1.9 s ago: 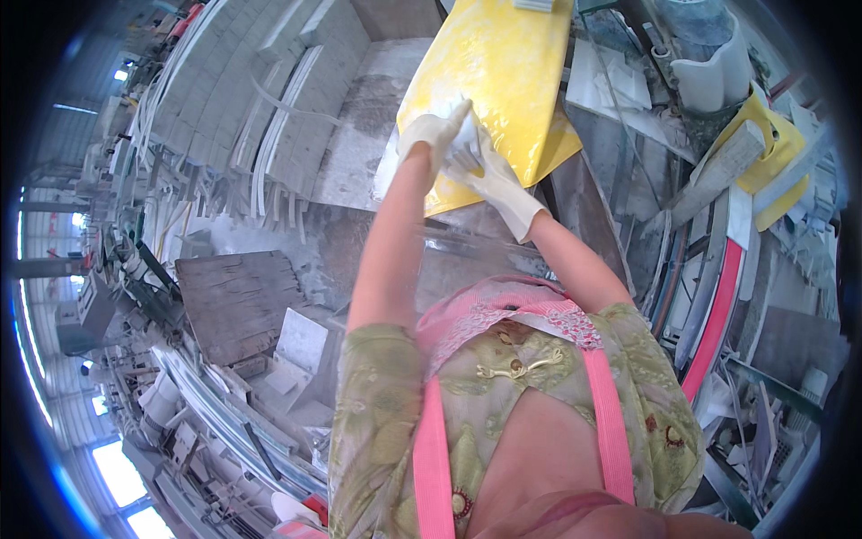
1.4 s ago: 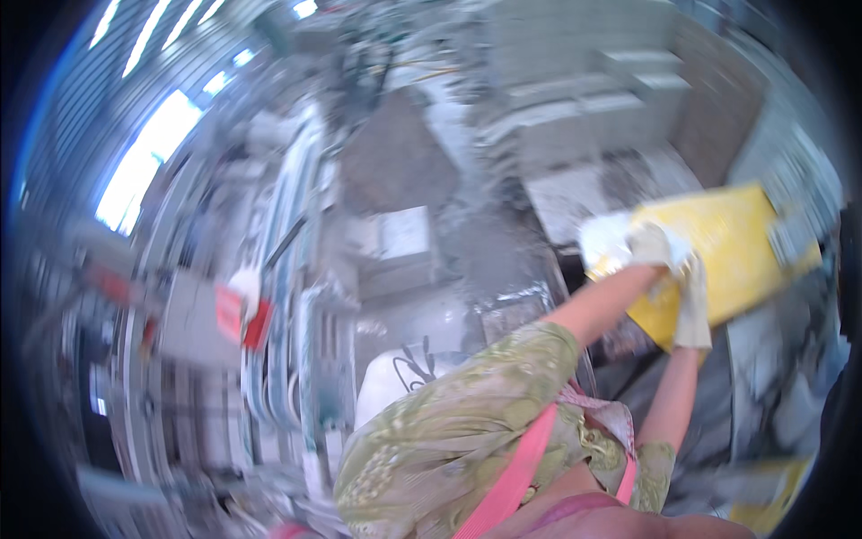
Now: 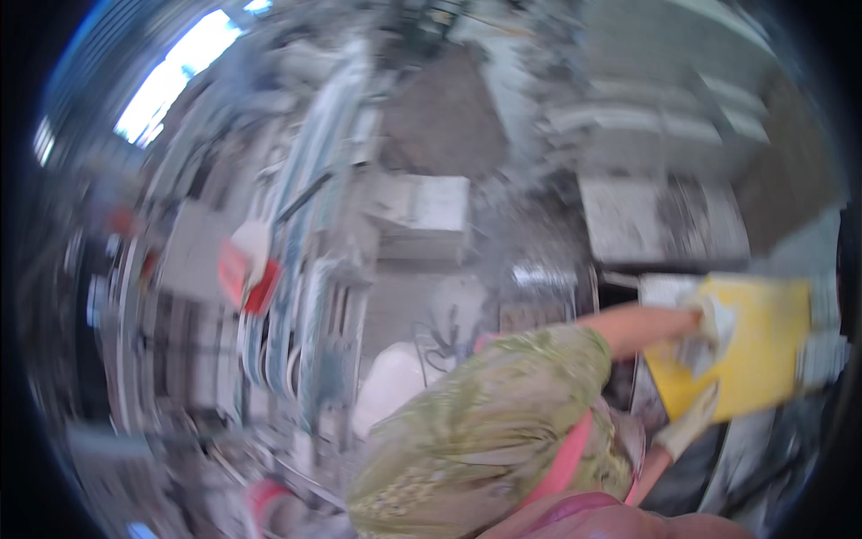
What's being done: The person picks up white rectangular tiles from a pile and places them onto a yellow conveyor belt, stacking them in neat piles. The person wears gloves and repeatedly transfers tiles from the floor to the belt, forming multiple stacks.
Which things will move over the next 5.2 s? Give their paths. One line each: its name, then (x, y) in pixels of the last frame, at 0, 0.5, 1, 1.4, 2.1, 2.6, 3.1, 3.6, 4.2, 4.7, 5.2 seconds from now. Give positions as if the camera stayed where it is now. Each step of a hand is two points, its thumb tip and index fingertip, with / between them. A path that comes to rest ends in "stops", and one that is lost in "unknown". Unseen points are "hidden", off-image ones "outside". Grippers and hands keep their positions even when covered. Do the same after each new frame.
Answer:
small stack of white marble tiles: (708, 334) (691, 332) (697, 313) (737, 248) hidden hidden hidden hidden hidden hidden hidden
left hand: (709, 356)/(713, 328) (692, 331)/(691, 332) (706, 294)/(696, 314) (744, 229)/(734, 249) unknown
right hand: (713, 388)/(716, 379) (688, 387)/(705, 387) (689, 385)/(705, 386) (736, 331)/(749, 341) (736, 323)/(749, 337) (735, 320)/(747, 335) unknown

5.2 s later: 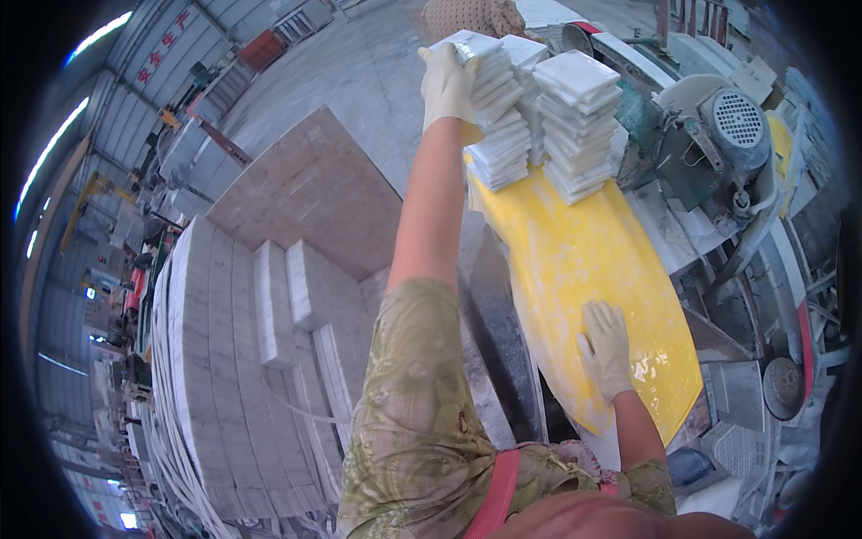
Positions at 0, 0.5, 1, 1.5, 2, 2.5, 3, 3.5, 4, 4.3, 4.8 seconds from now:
left hand: (479, 61)/(453, 51) (448, 36)/(417, 41) (437, 135)/(438, 129) (518, 426)/(533, 417) (605, 426)/(593, 398) (553, 462)/(538, 447) (562, 459)/(556, 442) (643, 405)/(644, 388) (650, 381)/(642, 367) (645, 372)/(630, 363) (645, 362)/(634, 368)
right hand: (583, 337)/(590, 307) (583, 336)/(591, 308) (585, 333)/(589, 306) (586, 328)/(590, 301) (696, 397)/(699, 383) (717, 450)/(713, 444) (715, 443)/(709, 437) (741, 430)/(737, 425) (792, 343)/(792, 335) (790, 341)/(799, 313) (786, 337)/(796, 311)

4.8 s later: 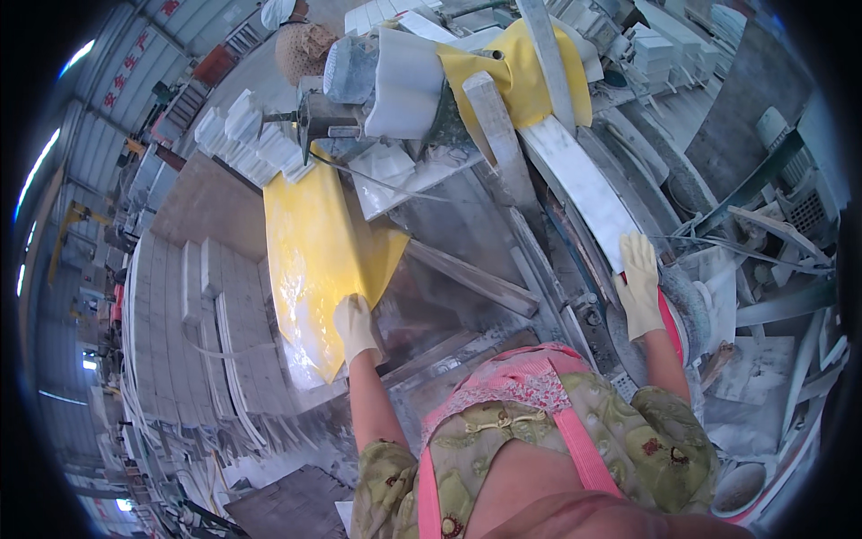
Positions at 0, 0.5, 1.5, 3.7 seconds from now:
right hand: (621, 275)/(624, 236) (619, 265)/(625, 245) (596, 250)/(607, 226) (596, 267)/(608, 255)

